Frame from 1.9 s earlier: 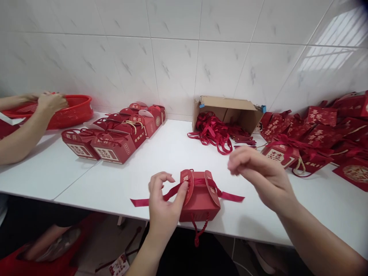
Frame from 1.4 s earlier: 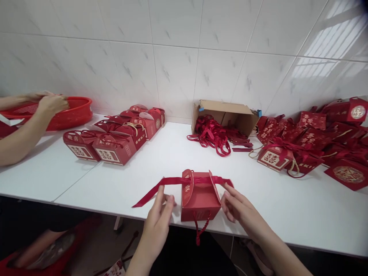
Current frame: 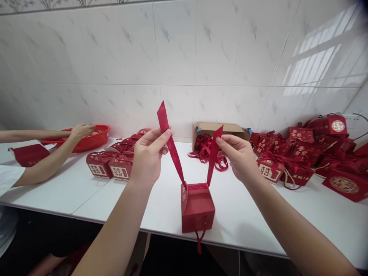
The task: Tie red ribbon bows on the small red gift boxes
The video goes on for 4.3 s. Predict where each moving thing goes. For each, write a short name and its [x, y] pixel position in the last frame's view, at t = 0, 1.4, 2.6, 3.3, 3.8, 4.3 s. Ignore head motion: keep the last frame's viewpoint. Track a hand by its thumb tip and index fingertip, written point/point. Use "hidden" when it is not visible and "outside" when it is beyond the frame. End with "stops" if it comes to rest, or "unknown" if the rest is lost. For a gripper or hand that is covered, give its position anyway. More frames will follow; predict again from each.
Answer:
red satin ribbon: [195, 186] [192, 188] [192, 188] [192, 162] [193, 162] [194, 194]
left hand: [171, 131]/[169, 128] [173, 134]/[170, 133] [181, 137]/[179, 133] [189, 156]/[188, 147] [174, 159]/[169, 144] [135, 206]/[138, 201]
right hand: [217, 139]/[215, 140] [219, 135]/[217, 135] [217, 132]/[213, 133] [202, 161]/[191, 165] [219, 162]/[211, 157] [243, 198]/[240, 199]

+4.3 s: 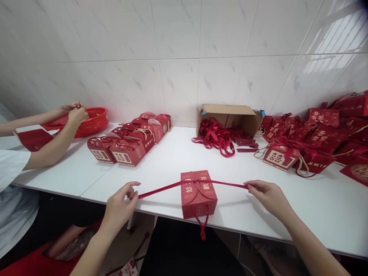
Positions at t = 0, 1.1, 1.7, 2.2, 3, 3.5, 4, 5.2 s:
red satin ribbon: [196, 181] [198, 181] [198, 182] [198, 181] [199, 181] [205, 173] [201, 174] [195, 175]
left hand: [136, 192]/[139, 186] [191, 189]/[196, 181] [191, 188]/[194, 183] [191, 186]/[178, 189] [189, 184]/[180, 173] [195, 173]/[196, 163] [188, 172]/[186, 167] [195, 179]/[193, 177]
right hand: [249, 186]/[245, 186] [208, 187]/[200, 183] [209, 186]/[203, 183] [208, 180]/[219, 189] [223, 182]/[228, 191] [221, 175]/[219, 180] [202, 176]/[201, 180] [195, 180]/[196, 187]

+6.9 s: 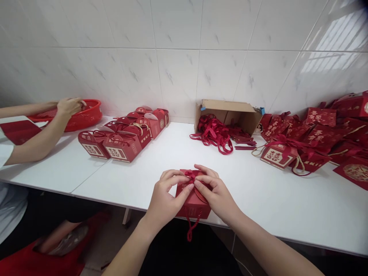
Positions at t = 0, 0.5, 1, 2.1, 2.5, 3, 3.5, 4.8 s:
red satin ribbon: [192, 177] [195, 188] [195, 192] [193, 195] [195, 194] [194, 188] [192, 185] [194, 185]
left hand: [190, 185]/[191, 181] [189, 185]/[194, 183] [187, 185]/[193, 185] [180, 187]/[185, 189] [191, 188]/[186, 191] [190, 181]/[182, 186] [187, 180]/[178, 183] [194, 184]/[185, 184]
right hand: [194, 182]/[190, 184] [203, 187]/[198, 188] [199, 186]/[189, 169] [199, 192]/[186, 196] [199, 193]/[187, 199] [204, 183]/[190, 181] [200, 179]/[200, 176] [204, 173]/[207, 169]

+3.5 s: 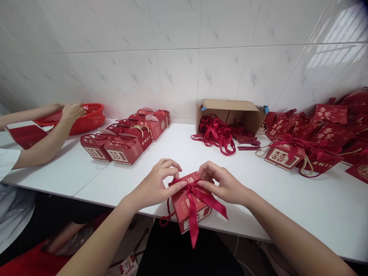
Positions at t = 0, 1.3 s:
left hand: [186, 184]/[177, 187] [193, 189]/[184, 188]
right hand: [199, 183]/[200, 180] [204, 177]/[207, 172]

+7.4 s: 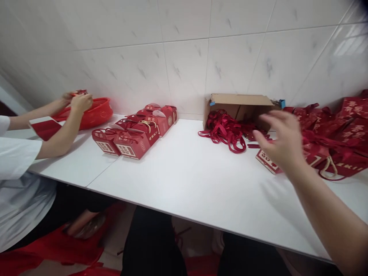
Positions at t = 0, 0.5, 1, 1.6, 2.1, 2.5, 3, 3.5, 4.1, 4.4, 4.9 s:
small red gift box: [132, 144] [132, 144] [132, 144] [132, 144] [133, 145] [158, 156] [206, 158] stops
red satin ribbon: hidden [228, 126] [203, 158] [202, 178] [247, 141] [247, 149] [239, 161] [238, 157] [231, 158] stops
right hand: [254, 130]/[261, 117] [227, 122]/[227, 126] [193, 154]/[191, 157] [189, 146]/[188, 151] [258, 99]/[263, 107] [235, 114]/[240, 120] [218, 128]/[220, 132] [230, 137]/[238, 142] [224, 148]/[232, 150] [220, 151]/[225, 154] [207, 144]/[204, 144]

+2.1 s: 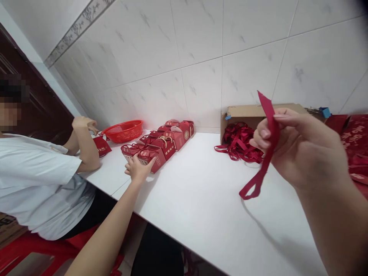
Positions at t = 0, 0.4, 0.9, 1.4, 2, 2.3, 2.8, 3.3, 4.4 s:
small red gift box: [151, 159] [171, 171] [217, 181] [217, 181] [216, 181] [217, 184] [216, 184] [216, 185] [224, 190]
red satin ribbon: [262, 170] [261, 181] [260, 189] [257, 185] [248, 184] [247, 187] [248, 188] [243, 155] [233, 185]
left hand: [156, 157]/[140, 154] [165, 176]/[160, 161] [195, 195]/[207, 201] [215, 173]/[218, 166] [215, 175]/[220, 169] [216, 178]/[220, 171] [207, 171]/[210, 164] [207, 173]/[207, 171] [206, 173]/[203, 169]
right hand: [273, 118]/[280, 128] [245, 136]/[251, 143] [231, 146]/[234, 150] [246, 159]/[256, 165] [239, 170]/[250, 174] [234, 174]/[241, 178] [217, 165]/[215, 165] [280, 124]/[273, 133] [215, 172]/[217, 179]

